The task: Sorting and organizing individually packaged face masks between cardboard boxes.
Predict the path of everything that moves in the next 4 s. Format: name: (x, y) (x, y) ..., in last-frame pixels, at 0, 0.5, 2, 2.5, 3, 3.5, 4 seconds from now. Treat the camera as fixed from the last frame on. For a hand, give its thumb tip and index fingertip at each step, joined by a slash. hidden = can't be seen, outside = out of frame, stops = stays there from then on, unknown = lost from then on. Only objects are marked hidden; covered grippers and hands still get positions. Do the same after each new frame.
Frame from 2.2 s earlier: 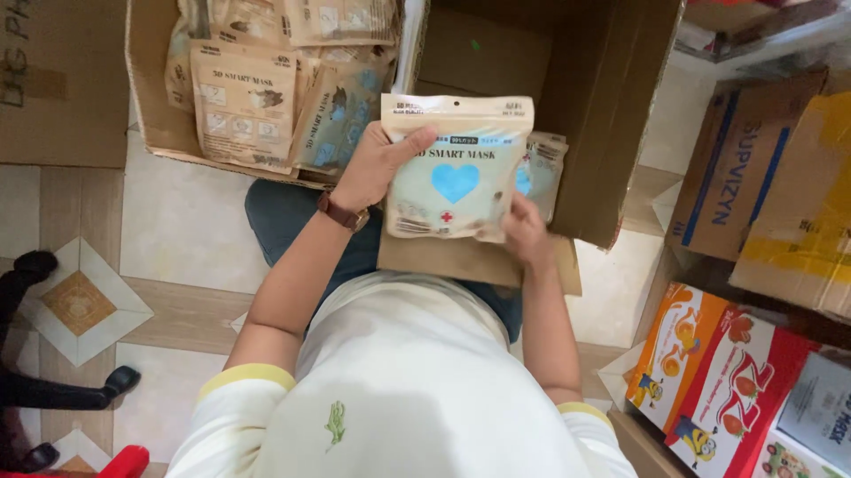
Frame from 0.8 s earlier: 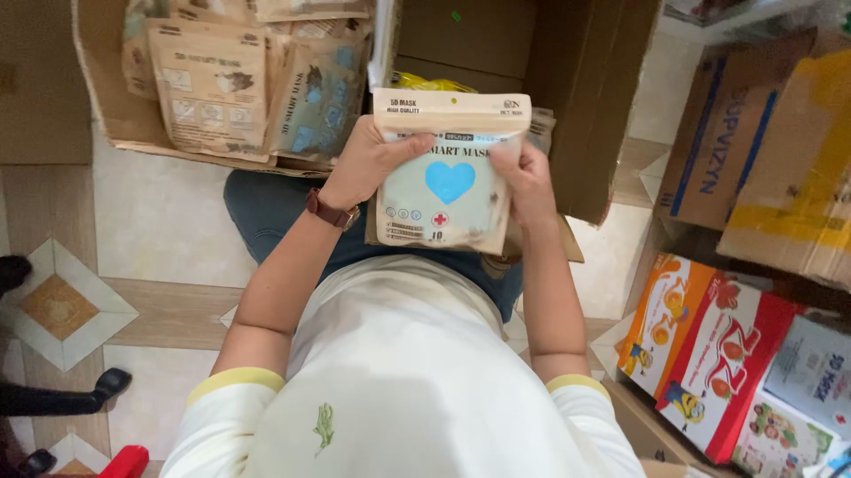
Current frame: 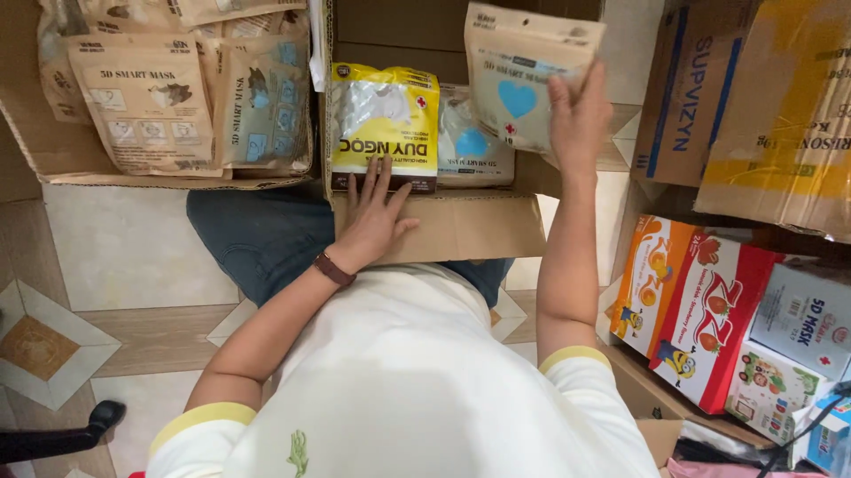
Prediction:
blue-heart mask packet: (525, 82) (480, 130) (454, 172) stops
blue-heart mask packet: (267, 104) (267, 104) (248, 86) (465, 169) (471, 153) (458, 95) (514, 117)
left hand: (416, 224)/(408, 186) (416, 224)/(407, 185) (228, 102)/(213, 112) (407, 222)/(410, 218) (417, 220)/(370, 164) (387, 114)/(385, 102) (442, 102)/(434, 91)
right hand: (554, 76)/(569, 74) (500, 109)/(520, 102) (493, 145)/(495, 129) (510, 155)/(484, 134) (538, 155)/(500, 125) (576, 162)/(528, 114) (523, 150)/(537, 121)

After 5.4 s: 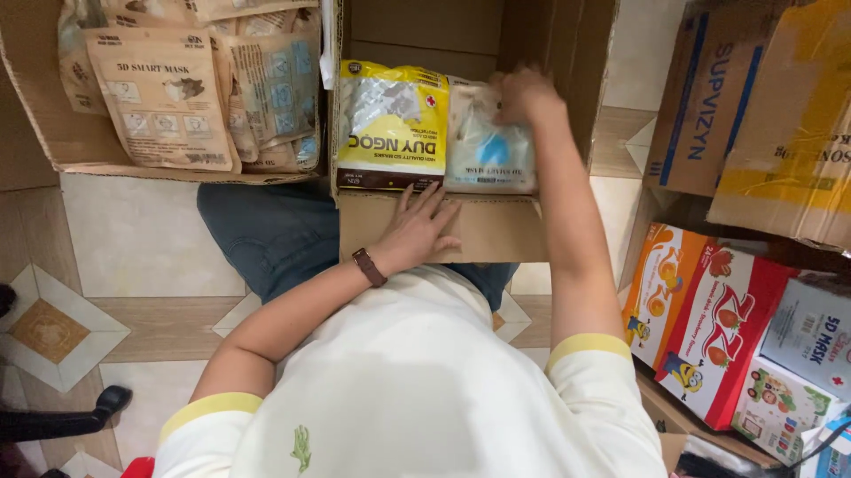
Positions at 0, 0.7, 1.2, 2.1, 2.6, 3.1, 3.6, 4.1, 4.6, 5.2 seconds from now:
blue-heart mask packet: (491, 139) (488, 127) (496, 121) (496, 121) (496, 121) (496, 121) (496, 121) (496, 121) (496, 121) hidden
blue-heart mask packet: (278, 86) (278, 86) (264, 73) (239, 51) (454, 155) (491, 143) (489, 159) (488, 196) (445, 197) (471, 137)
left hand: (457, 246)/(457, 202) (457, 241)/(456, 198) (304, 68)/(296, 42) (222, 66)/(228, 50) (414, 208)/(397, 221) (414, 178)/(412, 150) (396, 170)/(400, 170) (437, 197)/(423, 139) (419, 142)/(424, 133) (421, 141)/(422, 112)
right hand: (494, 130)/(485, 93) (494, 177)/(490, 160) (471, 166)/(479, 175) (493, 158)/(495, 167) (522, 184)/(484, 137) (520, 184)/(503, 145) (564, 158)/(549, 139) (554, 164)/(534, 152) (516, 156)/(502, 149) (511, 138)/(517, 114)

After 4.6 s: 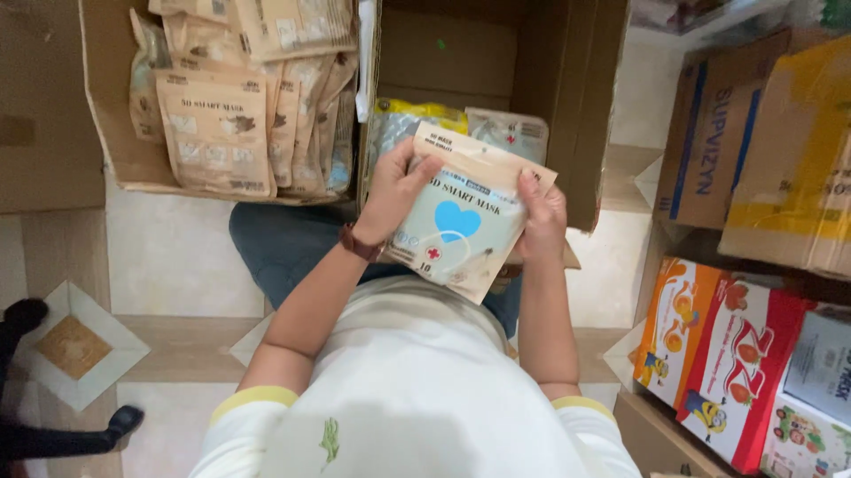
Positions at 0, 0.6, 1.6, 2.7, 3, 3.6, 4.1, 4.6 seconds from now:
blue-heart mask packet: (461, 212) (487, 156) (509, 155) (497, 153) stops
blue-heart mask packet: (145, 82) (145, 82) (145, 82) hidden hidden hidden (146, 44) (404, 146)
left hand: (439, 161)/(443, 154) (441, 160)/(442, 135) (439, 230)/(435, 196) (284, 60)/(269, 30) (285, 90)/(245, 44) (169, 49)/(153, 37) (149, 61)/(144, 40) (372, 177)/(384, 173)
right hand: (528, 176)/(515, 170) (524, 158)/(529, 136) (536, 137)/(573, 100) (502, 166)/(525, 139) (526, 168)/(532, 152) (527, 168)/(527, 157) (527, 166)/(526, 157) (513, 167)/(476, 146)

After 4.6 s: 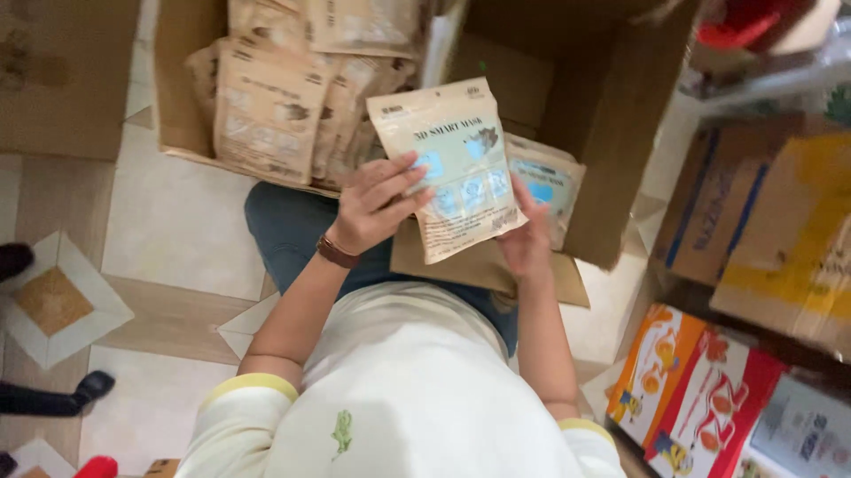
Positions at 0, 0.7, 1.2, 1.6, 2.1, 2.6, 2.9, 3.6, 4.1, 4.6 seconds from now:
blue-heart mask packet: (449, 167) (482, 134) (613, 143) (562, 177) (532, 191) (537, 196) (565, 170) (476, 129) (523, 138) (528, 178)
left hand: (414, 192)/(429, 191) (424, 140)/(437, 142) (465, 254)/(465, 206) (461, 259)/(459, 219) (459, 258)/(457, 222) (459, 259)/(457, 225) (460, 250)/(463, 210) (432, 156)/(448, 146) (487, 153)/(490, 148) (501, 203)/(518, 160)
right hand: (543, 202)/(507, 175) (546, 224)/(523, 192) (637, 187)/(658, 175) (583, 146)/(580, 139) (547, 163)/(539, 148) (556, 164)/(547, 157) (630, 163)/(620, 152) (508, 217)/(514, 168) (583, 203)/(607, 182) (506, 209)/(536, 182)

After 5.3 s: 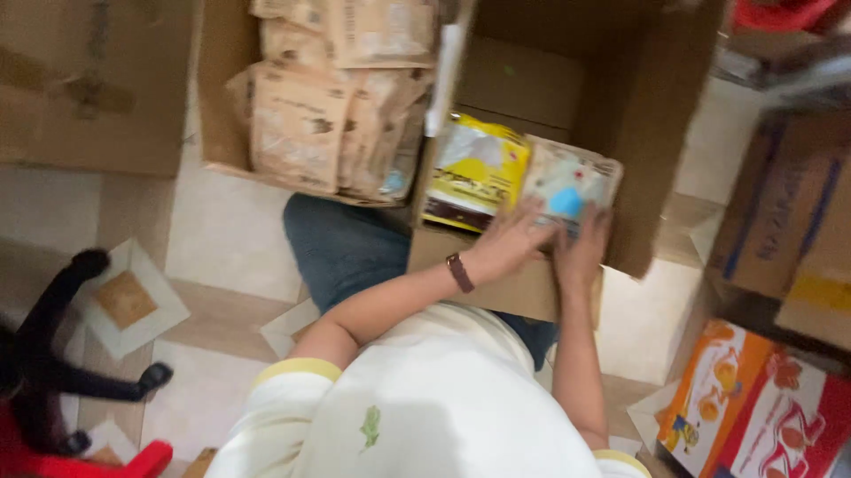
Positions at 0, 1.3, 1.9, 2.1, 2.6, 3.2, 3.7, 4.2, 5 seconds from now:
beige mask packet: (299, 126) (335, 80) (506, 189) (518, 196) (598, 178) (565, 183) (575, 183) (576, 179) (564, 172)
blue-heart mask packet: hidden hidden hidden hidden hidden hidden hidden (391, 90) (413, 80)
beige mask packet: (382, 31) (382, 31) (382, 31) (382, 31) (382, 31) (382, 31) outside (397, 5) hidden
left hand: (527, 240)/(549, 217) (302, 83)/(295, 67) (449, 163)/(477, 162) (476, 175)/(503, 175) (495, 267)/(505, 220) (406, 125)/(380, 41) (349, 28)/outside (357, 41)/(379, 19) (395, 99)/(415, 79)
right hand: (560, 223)/(594, 201) (581, 224)/(602, 208) (589, 219)/(592, 203) (601, 226)/(577, 203) (618, 226)/(612, 203) (600, 216)/(584, 199) (602, 220)/(591, 200) (605, 220)/(592, 199) (602, 213)/(586, 193)

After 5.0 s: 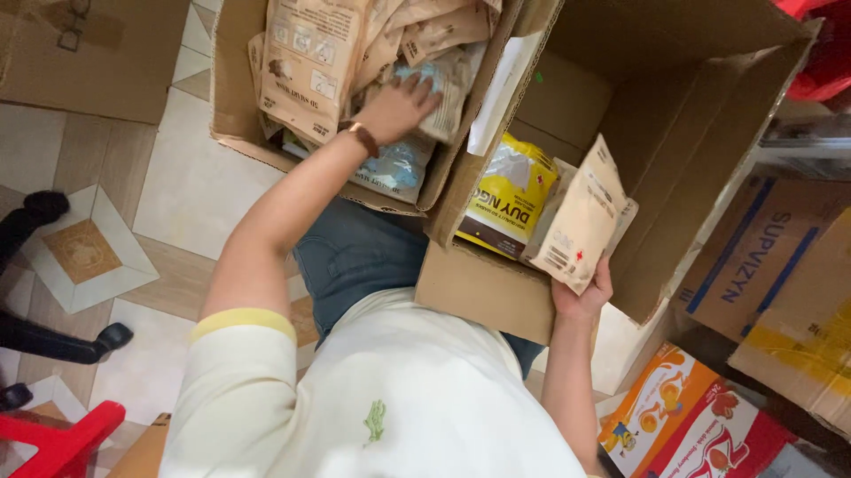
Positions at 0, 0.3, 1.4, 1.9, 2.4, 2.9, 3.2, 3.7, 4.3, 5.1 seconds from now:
beige mask packet: (582, 215) (564, 148) (324, 38) stops
blue-heart mask packet: (439, 93) (346, 65) (497, 168) (633, 203) (596, 208) (590, 206) (587, 206) (573, 207) (610, 182) (563, 73)
left hand: (416, 108)/(440, 91) (321, 69)/(322, 51) (422, 143)/(447, 133) (494, 195)/(503, 170) outside outside outside (560, 191)/(568, 127) (538, 163)/(536, 143) (487, 142)/(489, 65)
right hand: (609, 258)/(596, 234) (606, 202)/(594, 166) (529, 215)/(544, 180) (638, 246)/(636, 218) (610, 245)/(608, 219) (608, 242)/(604, 217) (610, 241)/(605, 217) (602, 242)/(602, 215) (594, 235)/(605, 217) (577, 97)/(590, 80)

